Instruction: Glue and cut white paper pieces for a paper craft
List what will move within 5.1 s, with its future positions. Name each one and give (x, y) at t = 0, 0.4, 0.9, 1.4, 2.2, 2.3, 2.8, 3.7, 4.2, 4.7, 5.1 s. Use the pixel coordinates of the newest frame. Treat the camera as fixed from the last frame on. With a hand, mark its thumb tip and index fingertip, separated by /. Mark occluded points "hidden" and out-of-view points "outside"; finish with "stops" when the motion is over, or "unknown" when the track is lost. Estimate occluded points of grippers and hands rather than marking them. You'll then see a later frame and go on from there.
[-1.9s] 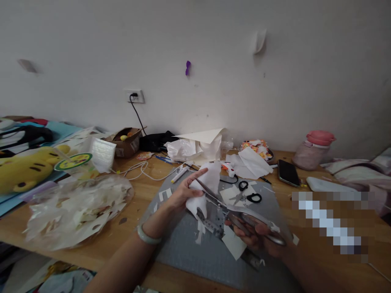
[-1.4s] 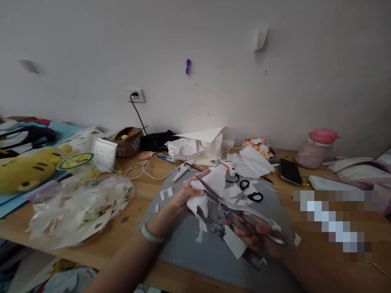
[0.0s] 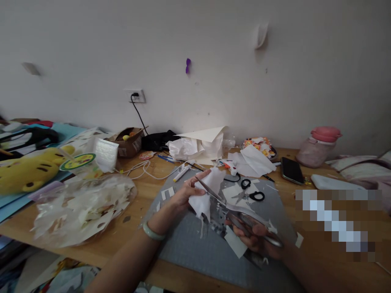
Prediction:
large silver scissors: (233, 211) (232, 211) (230, 211) (228, 213) (227, 214) (227, 215) (225, 215) (236, 198) (235, 197) (226, 207) (226, 206)
white paper sheet: (206, 193) (205, 193) (203, 196) (203, 198) (202, 200) (203, 200) (209, 205) (203, 196) stops
small white paper cutout: hidden hidden hidden hidden hidden hidden hidden (186, 171) (194, 176) (192, 173) (192, 171)
left hand: (206, 194)/(210, 171) (205, 195)/(210, 172) (205, 199)/(213, 175) (205, 201)/(214, 177) (203, 202)/(215, 178) (203, 204)/(216, 179) (207, 208)/(219, 182) (191, 184)/(190, 186) (192, 176)/(195, 171) (192, 178)/(194, 166) (196, 176)/(190, 161)
right hand: (257, 231)/(229, 220) (252, 232)/(235, 228) (256, 229)/(235, 231) (247, 237)/(231, 233) (250, 235)/(228, 231) (254, 231)/(228, 231) (251, 232)/(225, 232) (270, 211)/(230, 218) (257, 211)/(235, 215) (249, 218)/(230, 229) (245, 220)/(230, 228)

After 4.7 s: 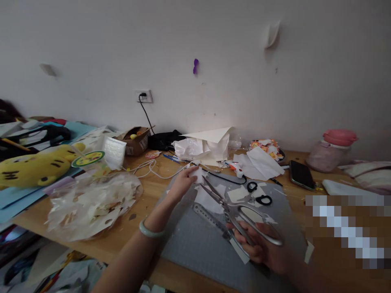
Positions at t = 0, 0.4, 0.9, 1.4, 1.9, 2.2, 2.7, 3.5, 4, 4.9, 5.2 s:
small white paper cutout: (198, 174) (198, 172) (202, 174) (200, 174) (204, 177) (204, 177) (206, 178) (208, 181) stops
left hand: (197, 179)/(200, 167) (201, 177)/(196, 161) (209, 181)/(202, 164) (207, 180)/(198, 163) (212, 185)/(202, 164) (212, 185)/(202, 164) (214, 188)/(205, 165) (217, 191)/(207, 163) (219, 192)/(207, 163) (212, 181)/(206, 178) (212, 180)/(208, 176)
right hand: (257, 223)/(237, 234) (253, 225)/(236, 232) (253, 225)/(236, 231) (253, 229)/(235, 231) (250, 229)/(235, 230) (247, 231)/(234, 229) (252, 227)/(235, 230) (250, 231)/(235, 231) (250, 225)/(236, 228) (240, 245)/(233, 228) (244, 227)/(234, 228)

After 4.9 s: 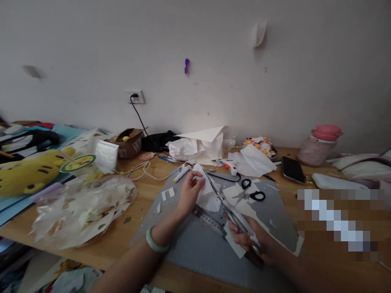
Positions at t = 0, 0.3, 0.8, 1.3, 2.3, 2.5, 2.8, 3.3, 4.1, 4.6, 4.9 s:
small white paper cutout: (203, 178) (203, 180) (204, 182) (203, 184) (204, 183) (203, 182) (203, 183) (206, 186) stops
left hand: (206, 179)/(200, 177) (206, 179)/(202, 175) (206, 180)/(201, 175) (206, 181)/(199, 165) (207, 183)/(202, 167) (205, 181)/(199, 174) (205, 181)/(202, 171) (208, 184)/(205, 169) (210, 186)/(206, 167) stops
right hand: (234, 240)/(228, 225) (237, 223)/(228, 225) (241, 217)/(230, 226) (238, 240)/(230, 227) (240, 231)/(228, 224) (243, 223)/(229, 224) (245, 223)/(231, 225) (241, 233)/(229, 223) (240, 234)/(229, 224) (238, 220)/(232, 225) (238, 235)/(229, 222)

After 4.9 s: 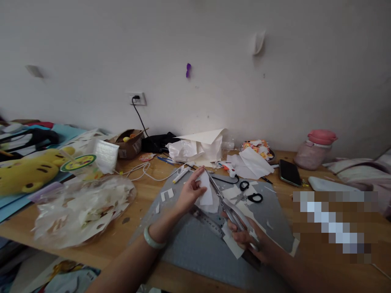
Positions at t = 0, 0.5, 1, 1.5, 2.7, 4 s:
small white paper cutout: (205, 189) (205, 190) (204, 187) (200, 180) (201, 176) (202, 177)
left hand: (208, 189)/(206, 168) (208, 191)/(207, 170) (207, 188)/(204, 176) (200, 179)/(201, 175) (203, 183)/(198, 166) (201, 180)/(198, 168)
right hand: (235, 235)/(227, 223) (235, 222)/(233, 228) (239, 219)/(230, 223) (245, 216)/(231, 222) (242, 222)/(229, 228) (232, 228)/(224, 226)

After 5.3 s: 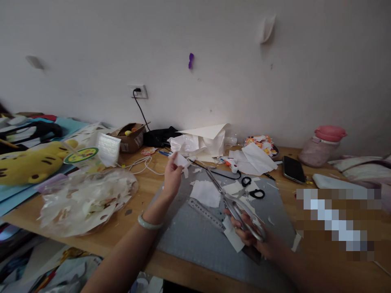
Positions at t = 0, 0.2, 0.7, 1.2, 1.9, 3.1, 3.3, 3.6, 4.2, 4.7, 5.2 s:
large silver scissors: (229, 201) (228, 202) (231, 200) (232, 200) (230, 200) (230, 199) (230, 200) (240, 202) (236, 209) stops
white paper sheet: (206, 193) (206, 193) (206, 193) (206, 182) (203, 173) (205, 175) (205, 176) (209, 178) (217, 189) (220, 190) (221, 193)
left hand: (183, 167)/(178, 152) (183, 166)/(185, 153) (198, 181)/(195, 162) (197, 180)/(196, 161) (198, 178)/(197, 162) (198, 179)/(202, 163) (200, 181)/(206, 167) (207, 182)/(209, 168) (220, 195)/(219, 180) (223, 198)/(223, 182) (222, 199)/(223, 184)
right hand: (242, 216)/(226, 213) (239, 218)/(224, 213) (246, 210)/(230, 217) (245, 209)/(234, 219) (245, 210)/(233, 219) (243, 211)/(232, 217) (242, 212)/(230, 214) (238, 212)/(234, 209) (234, 214)/(235, 201) (230, 221)/(230, 213) (238, 212)/(236, 200)

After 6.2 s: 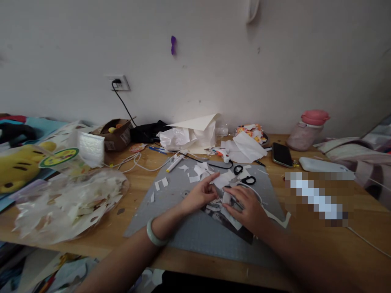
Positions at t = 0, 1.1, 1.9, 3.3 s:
white paper sheet: (211, 178) (202, 171) (206, 174) (206, 176)
small white card piece: (227, 198) (235, 189) (233, 187) (246, 195)
left hand: (219, 198)/(220, 173) (202, 183)/(208, 165) (211, 187)/(210, 169) (211, 189)/(212, 167)
right hand: (225, 204)/(223, 191) (235, 188)/(231, 182) (235, 188)/(235, 188) (245, 180)/(251, 189)

